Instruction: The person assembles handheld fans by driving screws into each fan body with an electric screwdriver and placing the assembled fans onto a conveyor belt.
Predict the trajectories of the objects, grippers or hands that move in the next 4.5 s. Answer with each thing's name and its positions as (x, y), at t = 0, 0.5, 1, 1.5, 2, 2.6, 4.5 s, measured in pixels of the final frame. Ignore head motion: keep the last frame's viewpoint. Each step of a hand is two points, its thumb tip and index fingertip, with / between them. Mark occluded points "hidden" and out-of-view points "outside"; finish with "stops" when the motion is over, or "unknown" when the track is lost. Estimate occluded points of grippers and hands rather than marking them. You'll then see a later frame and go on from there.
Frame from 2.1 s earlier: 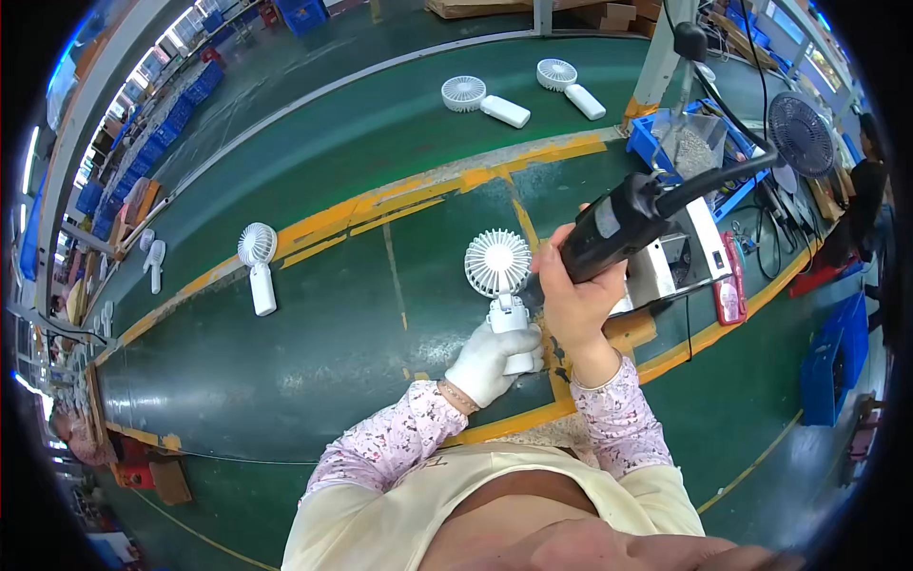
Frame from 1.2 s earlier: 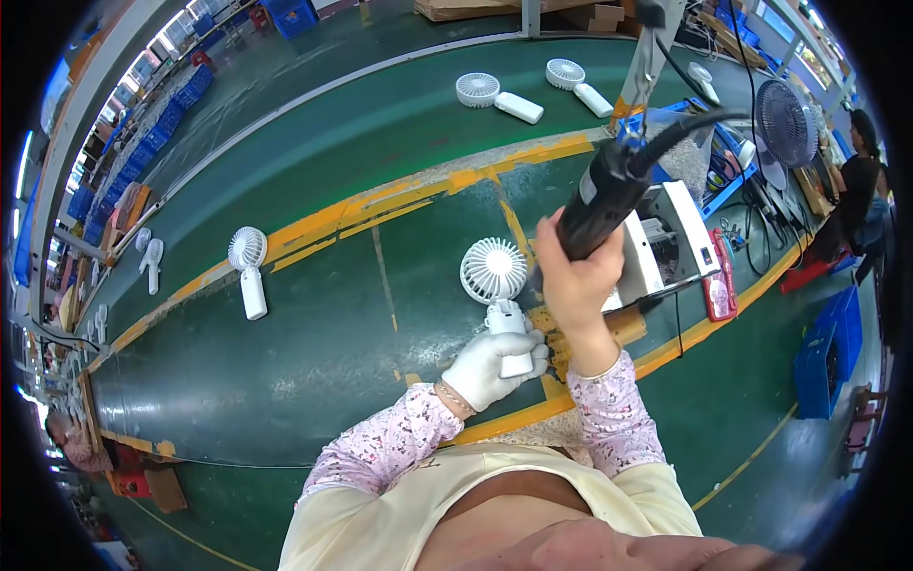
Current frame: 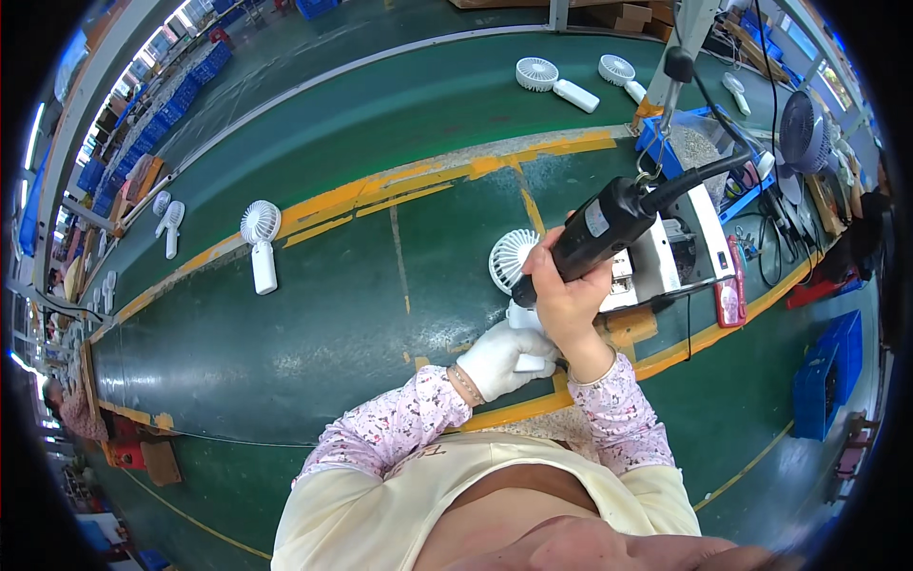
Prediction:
black electric screwdriver: (592, 236) (647, 249) (570, 229) (636, 224) (622, 213) (581, 233) (591, 227)
white handheld fan: (519, 295) (520, 238) (625, 76) stops
white handheld fan: (261, 243) (261, 243) (256, 244) (451, 237) (511, 279) (512, 286) (521, 179)
left hand: (549, 365)/(550, 358) (526, 297)/(519, 249) (280, 267)/(250, 262) (459, 291)/(471, 249) (531, 319)/(532, 307) (533, 326)/(538, 313) (487, 235)/(482, 197)
right hand: (538, 255)/(572, 215) (590, 243)/(632, 207) (528, 254)/(545, 233) (581, 226)/(619, 206) (569, 223)/(602, 196) (525, 247)/(551, 224) (584, 258)/(575, 208)

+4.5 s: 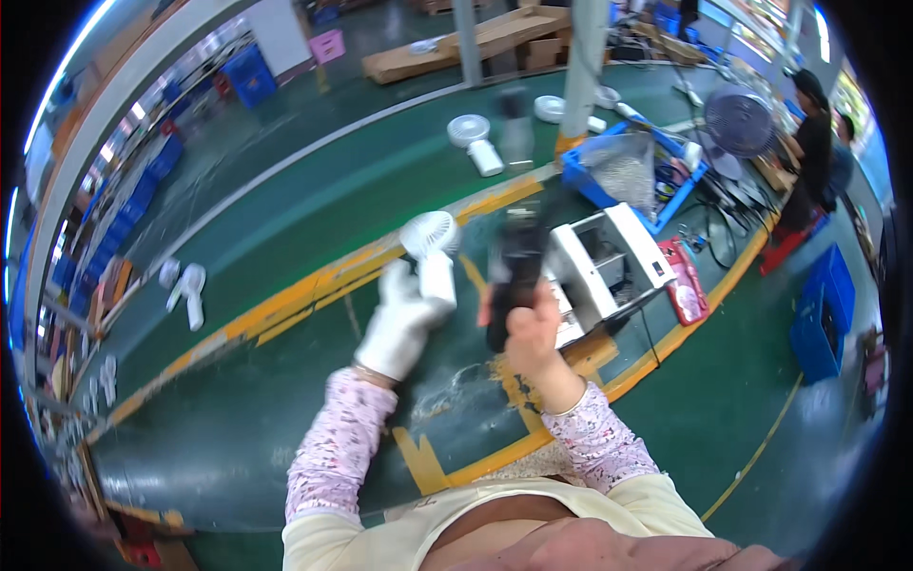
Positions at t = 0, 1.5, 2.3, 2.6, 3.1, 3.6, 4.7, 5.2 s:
black electric screwdriver: (516, 278) (462, 277) (529, 268) (500, 286) (546, 271) (508, 291) (526, 283) (513, 293)
white handheld fan: (434, 257) (459, 160) stops
white handheld fan: (193, 293) (275, 219) (452, 336) (454, 339) (446, 337) (451, 345) (463, 348) (465, 345)
left hand: (431, 305)/(422, 269) (274, 235)/(279, 230) (495, 376)/(498, 364) (502, 386)/(506, 371) (497, 371)/(498, 367) (499, 385)/(501, 371) (519, 400)/(521, 382) (517, 394)/(519, 381)
right hand: (512, 311)/(501, 264) (459, 309)/(473, 265) (530, 307)/(510, 243) (497, 319)/(489, 278) (553, 311)/(528, 245) (510, 331)/(488, 274) (531, 327)/(508, 258) (516, 334)/(480, 290)

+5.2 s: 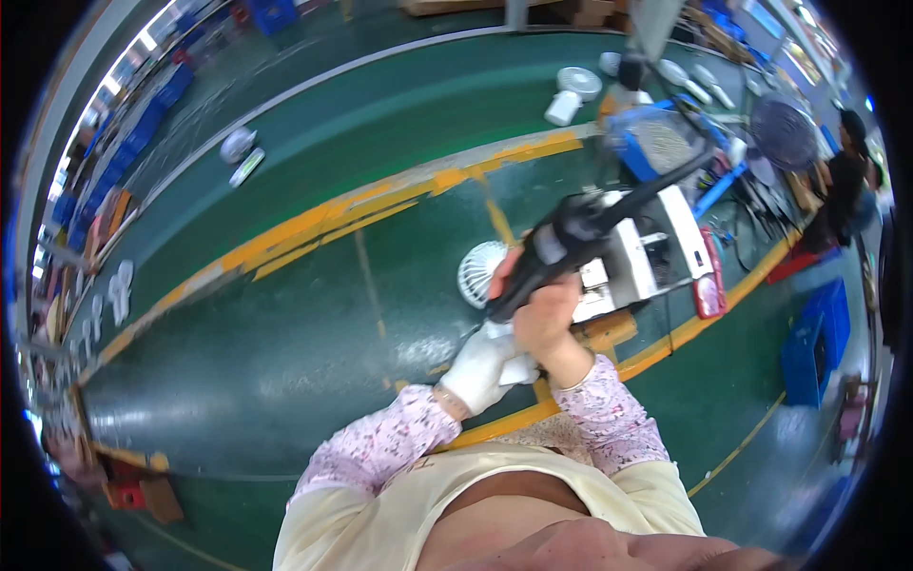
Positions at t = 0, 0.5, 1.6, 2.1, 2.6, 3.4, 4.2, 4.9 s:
black electric screwdriver: (549, 254) (522, 216) (451, 265) (465, 236) (480, 244) (499, 243) (420, 179) (447, 185)
white handheld fan: (495, 304) (554, 183) (523, 79) stops
left hand: (529, 359)/(532, 345) (464, 275)/(464, 243) (458, 232)/(457, 210) (476, 248)/(483, 232) (450, 237)/(463, 226) (492, 282)/(503, 255) (472, 252)/(470, 230) (488, 262)/(484, 242)
right hand: (553, 300)/(511, 245) (517, 269)/(537, 209) (451, 304)/(482, 236) (449, 278)/(484, 217) (458, 286)/(495, 224) (467, 271)/(517, 220) (819, 384)/(805, 413) (707, 306)/(719, 339)

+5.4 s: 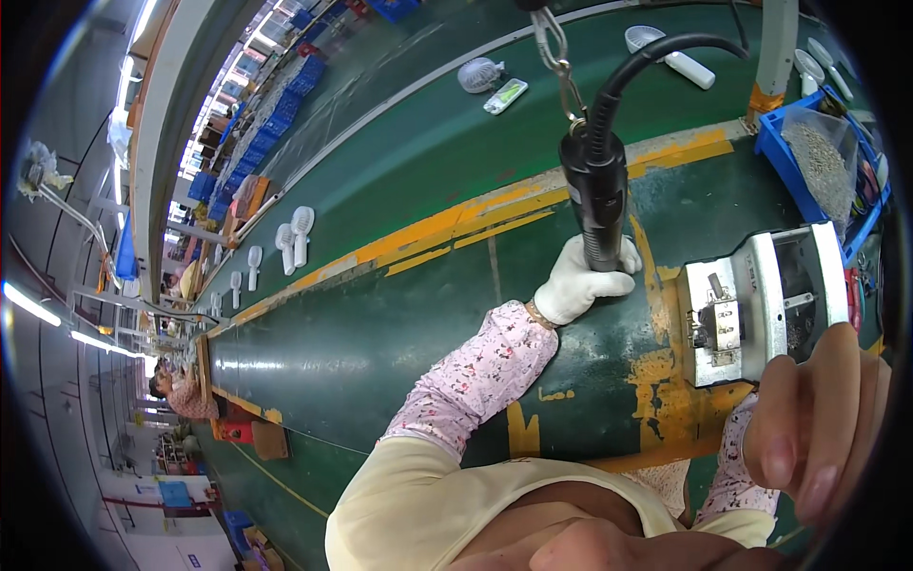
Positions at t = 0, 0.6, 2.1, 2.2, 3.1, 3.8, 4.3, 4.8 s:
black electric screwdriver: (596, 197) (606, 193) (554, 189) (555, 189) (561, 193) (554, 193) stops

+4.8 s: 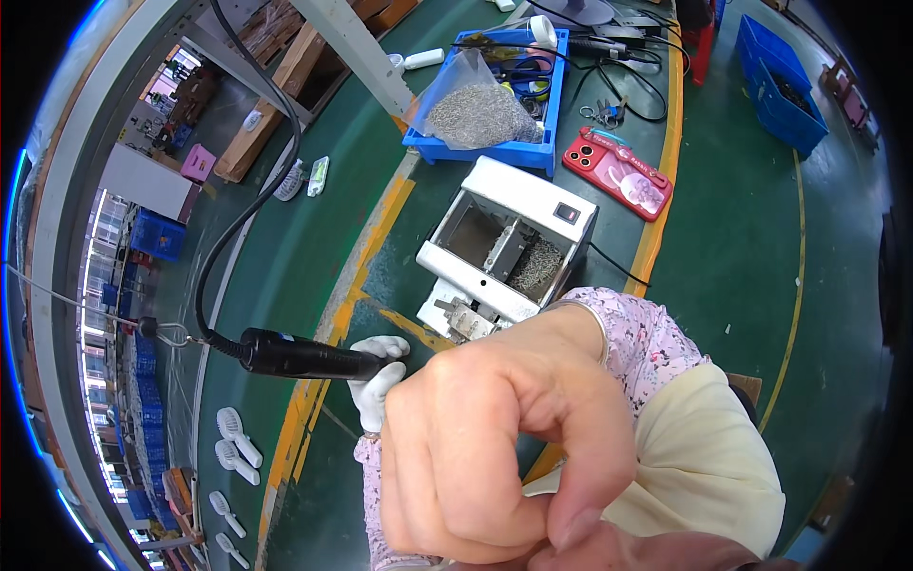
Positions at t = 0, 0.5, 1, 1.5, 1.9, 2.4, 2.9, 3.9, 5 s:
black electric screwdriver: (307, 358) (305, 358) (302, 362) (307, 354) (328, 339) (343, 325) (337, 328) (383, 364) (390, 379)
white handheld fan: (237, 434) (237, 434) (237, 434) (237, 434) (237, 434) (237, 434) (237, 434) (237, 434) (254, 363)
left hand: (401, 370)/(384, 352) (400, 369)/(381, 351) (402, 378)/(388, 369) (401, 366)/(383, 349) (414, 363)/(399, 351) (415, 357)/(403, 346) (415, 360)/(397, 349) (493, 427)/(483, 410) (286, 348)/(288, 346)
right hand: (554, 556)/(545, 523) outside/(580, 550) outside/(561, 540) (529, 555)/(539, 504) (461, 537)/(488, 511) (492, 530)/(500, 502) (478, 529)/(511, 495) (360, 444)/(309, 342) (406, 416)/(374, 350)

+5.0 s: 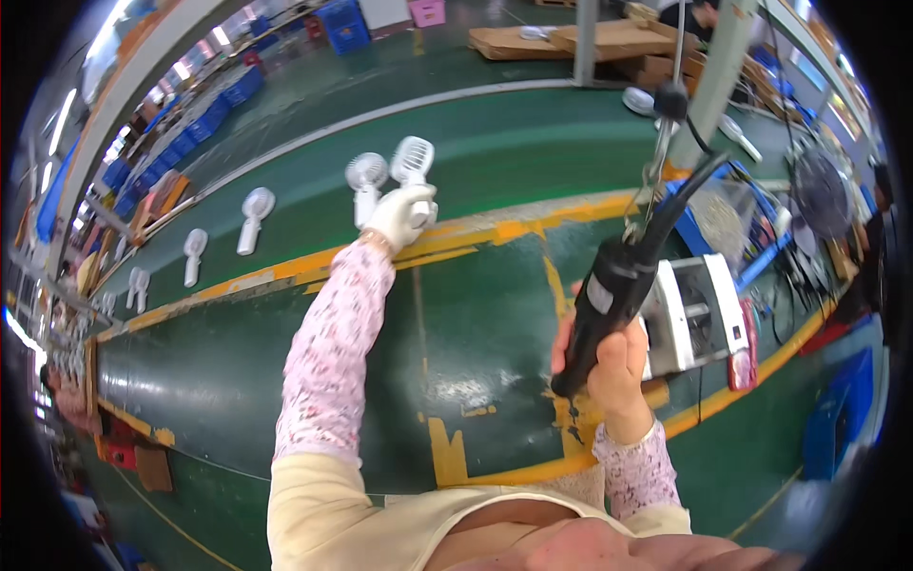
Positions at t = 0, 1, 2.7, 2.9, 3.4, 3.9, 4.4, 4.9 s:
black electric screwdriver: (603, 311) (646, 301) (668, 299) (675, 268) (628, 308) (628, 317) (613, 285) (676, 286)
white handheld fan: (414, 177) (551, 341) (551, 349) (550, 350) (550, 350) (559, 356) (584, 163) (584, 163)
white handheld fan: (367, 186) (367, 186) (367, 186) (367, 186) (367, 186) (367, 186) (500, 158) (527, 235)
left hand: (432, 197)/(432, 197) (566, 377)/(567, 371) (562, 378)/(565, 369) (558, 373)/(565, 367) (570, 412)/(579, 392) (567, 416)/(573, 400) (525, 180)/(516, 169) (513, 262)/(524, 248)
right hand: (622, 345)/(584, 280) (642, 336)/(634, 257) (630, 327)/(634, 283) (654, 295)/(658, 264) (620, 345)/(615, 270) (629, 359)/(614, 276) (561, 319)/(602, 270) (620, 292)/(648, 279)

